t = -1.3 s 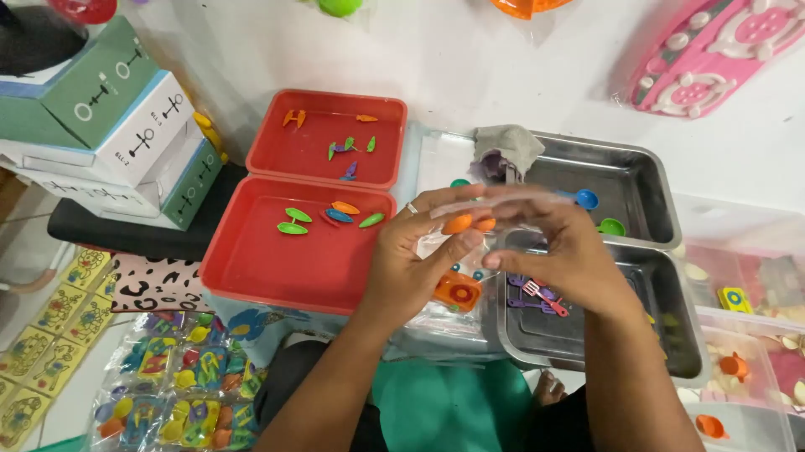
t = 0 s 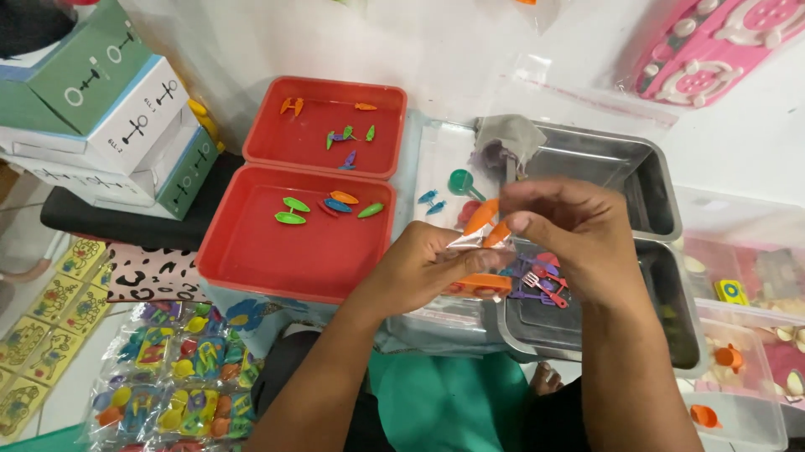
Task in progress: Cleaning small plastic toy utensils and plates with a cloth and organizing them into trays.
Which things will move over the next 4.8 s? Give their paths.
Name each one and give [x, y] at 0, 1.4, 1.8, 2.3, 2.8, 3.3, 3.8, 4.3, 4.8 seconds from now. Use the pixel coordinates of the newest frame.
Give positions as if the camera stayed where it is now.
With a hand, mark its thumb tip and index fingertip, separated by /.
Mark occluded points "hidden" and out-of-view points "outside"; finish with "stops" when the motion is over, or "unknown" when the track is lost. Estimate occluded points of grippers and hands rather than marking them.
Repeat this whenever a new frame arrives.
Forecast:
clear plastic bag: [535, 169] [555, 163] [530, 180] [538, 190] [519, 183] [483, 166] [423, 222] [423, 221] [437, 220]
orange toy stove: [481, 284] [485, 265] [489, 262] [494, 256] [486, 250] [473, 219] [422, 276] stops
orange toy carrot pair: [487, 223] [488, 237] [490, 231] [475, 241] [464, 237] [445, 225] [410, 284] stops
blue toy fish pair: [431, 202] [431, 202] [431, 202] [431, 202] [431, 202] [431, 202] [431, 202] [464, 183] [505, 159]
left hand: [492, 263]/[509, 257] [487, 280]/[494, 238] [481, 283]/[490, 248] [492, 277]/[498, 247] [490, 276]/[492, 241] [474, 240]/[462, 200] [422, 186]/[429, 173] [423, 188]/[431, 171] [441, 198]/[452, 184]
right hand: [510, 222]/[513, 193] [510, 239]/[502, 223] [510, 220]/[508, 200] [502, 227]/[507, 210] [487, 237]/[492, 199] [486, 236]/[486, 205] [475, 277]/[458, 231] [462, 198]/[456, 191] [521, 177]/[524, 158]

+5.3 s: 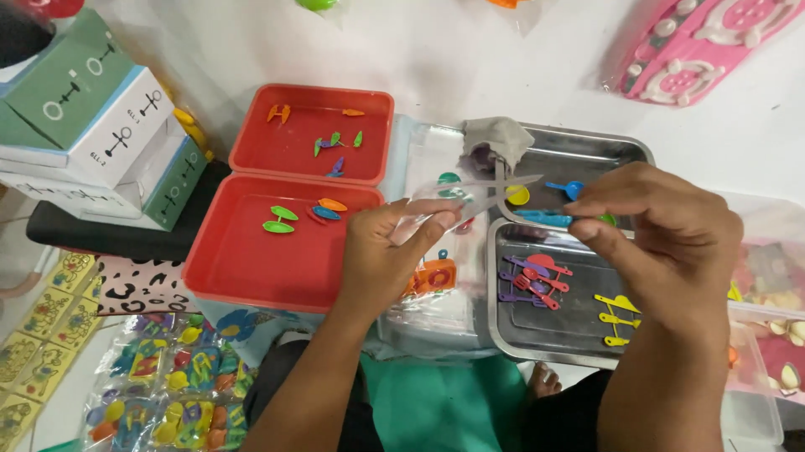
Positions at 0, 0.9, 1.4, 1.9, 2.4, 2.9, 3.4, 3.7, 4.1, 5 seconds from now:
clear plastic bag: [443, 232] [467, 233] [472, 237] [476, 244] [475, 238] [450, 220] [450, 219] [537, 177] [571, 162] [544, 173]
orange toy stove: [430, 277] [444, 276] [446, 281] [447, 286] [447, 291] [429, 280] [439, 279] [473, 279] [476, 273] [471, 268]
blue toy fish pair: [545, 218] [521, 214] [519, 231] [521, 242] [506, 234] [464, 193] [471, 232] [546, 208] [558, 186] [493, 250]
left hand: [445, 222]/[454, 207] [466, 254]/[467, 227] [470, 259]/[475, 235] [476, 263]/[489, 234] [479, 265]/[488, 240] [447, 226]/[453, 211] [450, 238]/[443, 181] [477, 312]/[489, 232] [477, 294]/[481, 255] [469, 291]/[469, 263]
right hand: [572, 233]/[581, 215] [542, 222]/[547, 199] [542, 237]/[543, 218] [545, 251]/[545, 230] [518, 247]/[519, 223] [451, 260]/[458, 238] [460, 256]/[461, 241] [528, 231]/[530, 211] [575, 190]/[559, 169] [506, 241]/[504, 223]

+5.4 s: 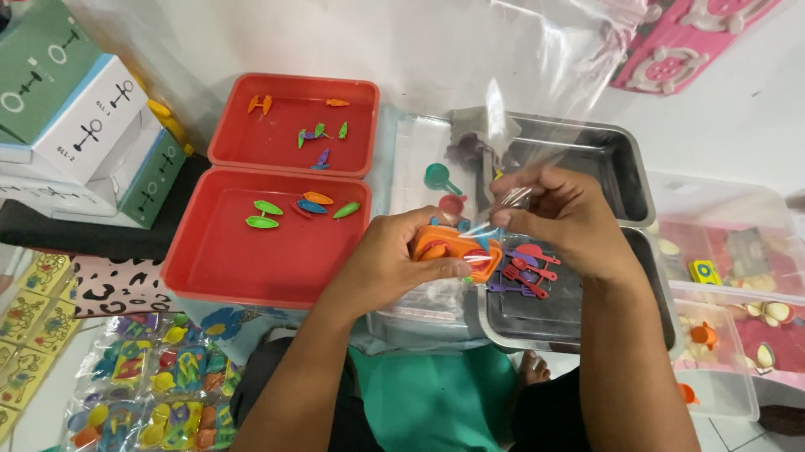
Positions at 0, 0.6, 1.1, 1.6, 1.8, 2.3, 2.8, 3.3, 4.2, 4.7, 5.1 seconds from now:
clear plastic bag: [522, 157] [510, 167] [491, 150] [502, 155] [495, 150] [474, 148] [414, 209] [404, 224] [418, 222] [452, 223] [442, 232]
orange toy stove: [458, 252] [458, 249] [458, 247] [459, 242] [457, 238] [451, 233] [413, 282] [403, 283] [408, 278] [431, 266] [425, 276]
orange toy carrot pair: [433, 250] [433, 246] [433, 245] [436, 240] [433, 237] [427, 235] [399, 291] [387, 294] [393, 287] hidden hidden
blue toy fish pair: [484, 236] [480, 239] [477, 241] [476, 245] [481, 241] [473, 240] [427, 289] [419, 283] [424, 280] [438, 272] [430, 279]
red toy pot: [452, 205] [452, 205] [452, 205] [452, 205] [452, 205] [452, 205] [452, 205] [465, 202] [498, 195] [486, 181] [463, 208]
left hand: [462, 274]/[458, 237] [464, 271]/[458, 230] [468, 269]/[460, 222] [472, 262]/[462, 212] [467, 259]/[460, 213] [462, 253]/[455, 208] [399, 187]/[414, 174] [392, 181]/[408, 168] [417, 206]/[423, 184] [446, 228]/[454, 202] [455, 241]/[448, 202]
right hand: [500, 227]/[499, 190] [500, 214]/[498, 176] [495, 218]/[503, 164] [483, 234]/[481, 196] [501, 201]/[499, 188] [474, 237]/[470, 202] [438, 288]/[425, 250] [462, 187]/[464, 179] [508, 195]/[532, 178] [482, 184]/[503, 191] [464, 206]/[475, 198]

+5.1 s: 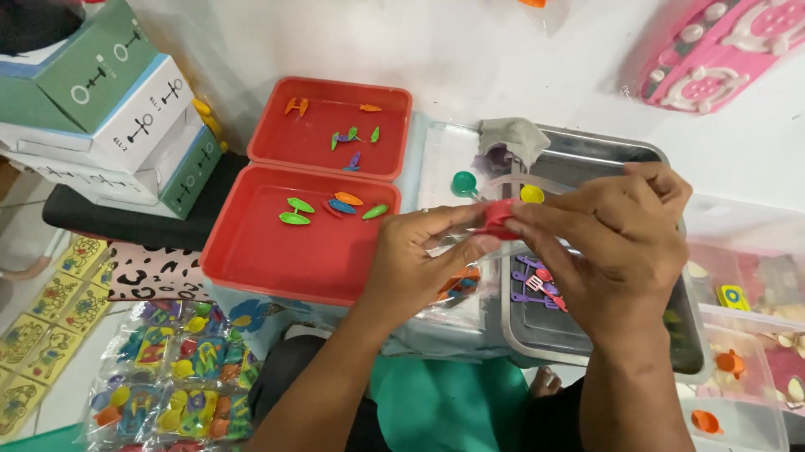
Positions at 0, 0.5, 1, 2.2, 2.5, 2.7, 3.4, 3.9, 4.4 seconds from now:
clear plastic bag: [478, 241] [467, 227] [453, 219] [531, 171] [463, 127] [447, 128] [543, 160] [571, 232] [570, 246]
orange toy stove: [458, 284] [449, 276] [440, 278] [494, 260] [437, 203] [427, 204] [468, 234] [490, 262] [487, 264]
blue toy fish pair: [463, 288] hidden hidden [511, 269] [451, 212] [442, 210] hidden hidden hidden
red toy pot: [501, 218] [477, 200] [465, 230] [484, 221] [421, 185] [411, 185] [463, 216] [482, 254] [484, 260]
teal toy frying pan: [464, 183] [464, 183] [464, 183] [464, 183] [464, 183] [458, 184] [675, 148] [740, 192] [745, 197]
left hand: [490, 251]/[484, 211] [470, 216]/[470, 171] [444, 189]/[465, 163] [499, 260]/[494, 232] [447, 204]/[434, 196] [435, 203]/[427, 186] [454, 225]/[447, 196] [500, 278]/[501, 247] [496, 282]/[501, 248]
right hand: [502, 217]/[515, 210] [482, 262]/[502, 166] [460, 275]/[453, 246] [534, 215]/[531, 189] [528, 199]/[534, 184] [510, 202]/[512, 191] outside [793, 215]/outside [796, 213]/outside

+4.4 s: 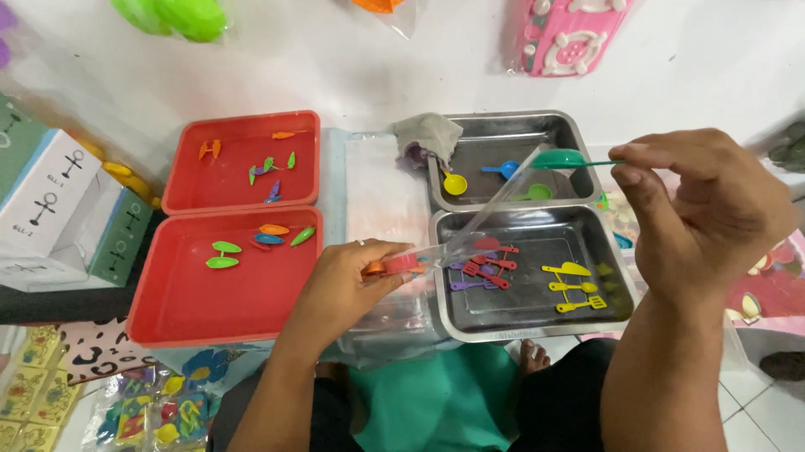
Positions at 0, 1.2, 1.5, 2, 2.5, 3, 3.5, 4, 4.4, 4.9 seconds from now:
clear plastic bag: [463, 232] [403, 209] [392, 219] [377, 231] [365, 247] [381, 268] [385, 276] [393, 279] [391, 280] [380, 272]
orange toy stove: [392, 266] [405, 290] [397, 317] [368, 306] [358, 308] [379, 339] [377, 341] [382, 340] [381, 343] [375, 341]
orange toy carrot pair: hidden hidden [381, 329] [375, 336] [369, 343] [364, 349] [362, 351] [367, 349] [366, 352] [361, 350]
blue toy fish pair: hidden [415, 294] [415, 320] [379, 314] [386, 328] [394, 343] [392, 346] [396, 346] [396, 349] [390, 344]
red toy pot: [400, 262] [379, 269] [380, 304] [357, 284] [350, 291] [366, 317] [366, 324] [374, 324] [373, 326] [365, 321]
teal toy frying pan: [560, 159] [409, 255] [402, 265] [394, 278] [384, 332] [393, 282] [423, 199] [417, 223] [404, 249] [387, 293]
left hand: [403, 282]/[404, 249] [403, 284]/[406, 252] [383, 293]/[407, 264] [352, 228]/[368, 228] [332, 219]/[348, 203] [358, 232]/[375, 224] [377, 248]/[386, 229] [391, 259]/[400, 235] [393, 258]/[401, 236] [374, 240]/[385, 224]
right hand: [613, 163]/[639, 156] [444, 232]/[443, 223] [446, 233]/[444, 227] [426, 250]/[421, 244] [401, 313]/[398, 309] [423, 262]/[420, 256] [489, 195]/[495, 178] [462, 211]/[467, 195] [428, 236]/[430, 210] [427, 230]/[440, 155]

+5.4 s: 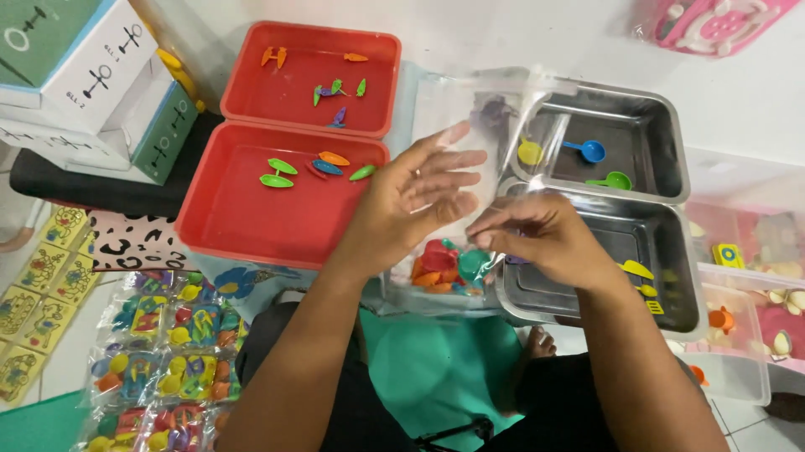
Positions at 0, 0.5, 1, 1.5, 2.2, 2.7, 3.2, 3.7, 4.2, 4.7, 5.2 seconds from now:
clear plastic bag: [472, 188] [498, 171] [503, 144] [482, 183] [540, 217] [505, 158] [501, 168] [485, 182] [470, 170] [482, 171] [505, 175]
orange toy stove: [444, 275] [466, 231] [467, 211] [457, 207] [540, 257] [514, 202] [508, 204] [488, 211] [479, 204] [478, 231] [504, 209]
orange toy carrot pair: [430, 281] [450, 238] hidden hidden hidden [491, 214] [479, 224] [473, 223] [476, 220] [478, 217] [481, 215]
blue toy fish pair: [463, 288] hidden hidden hidden [557, 265] [531, 203] [529, 211] [517, 196] [521, 198] [525, 200] [529, 202]
red toy pot: [438, 257] [469, 216] [463, 200] [457, 195] [511, 211] [478, 154] [487, 151] [463, 166] [474, 169] [479, 171] [481, 158]
teal toy frying pan: [473, 264] [505, 212] [504, 207] [497, 200] [558, 221] [524, 152] [528, 149] [496, 161] [505, 159] [514, 157] [523, 155]
left hand: [473, 209]/[463, 132] [468, 185]/[485, 171] [461, 171]/[466, 160] [461, 169]/[455, 146] [522, 266]/[524, 174] [507, 187]/[495, 177] [499, 191]/[484, 169] [373, 168]/[480, 127] [424, 169]/[500, 157] [434, 160]/[512, 142] [463, 149]/[499, 137]
right hand: [482, 249]/[475, 239] [532, 172]/[526, 158] [535, 186]/[542, 161] [530, 177]/[539, 154] [592, 156]/[594, 157] [717, 130]/[579, 129] [532, 197]/[532, 170] [508, 204]/[578, 107] [467, 193]/[465, 121] [478, 189]/[466, 134] [584, 177]/[644, 70]

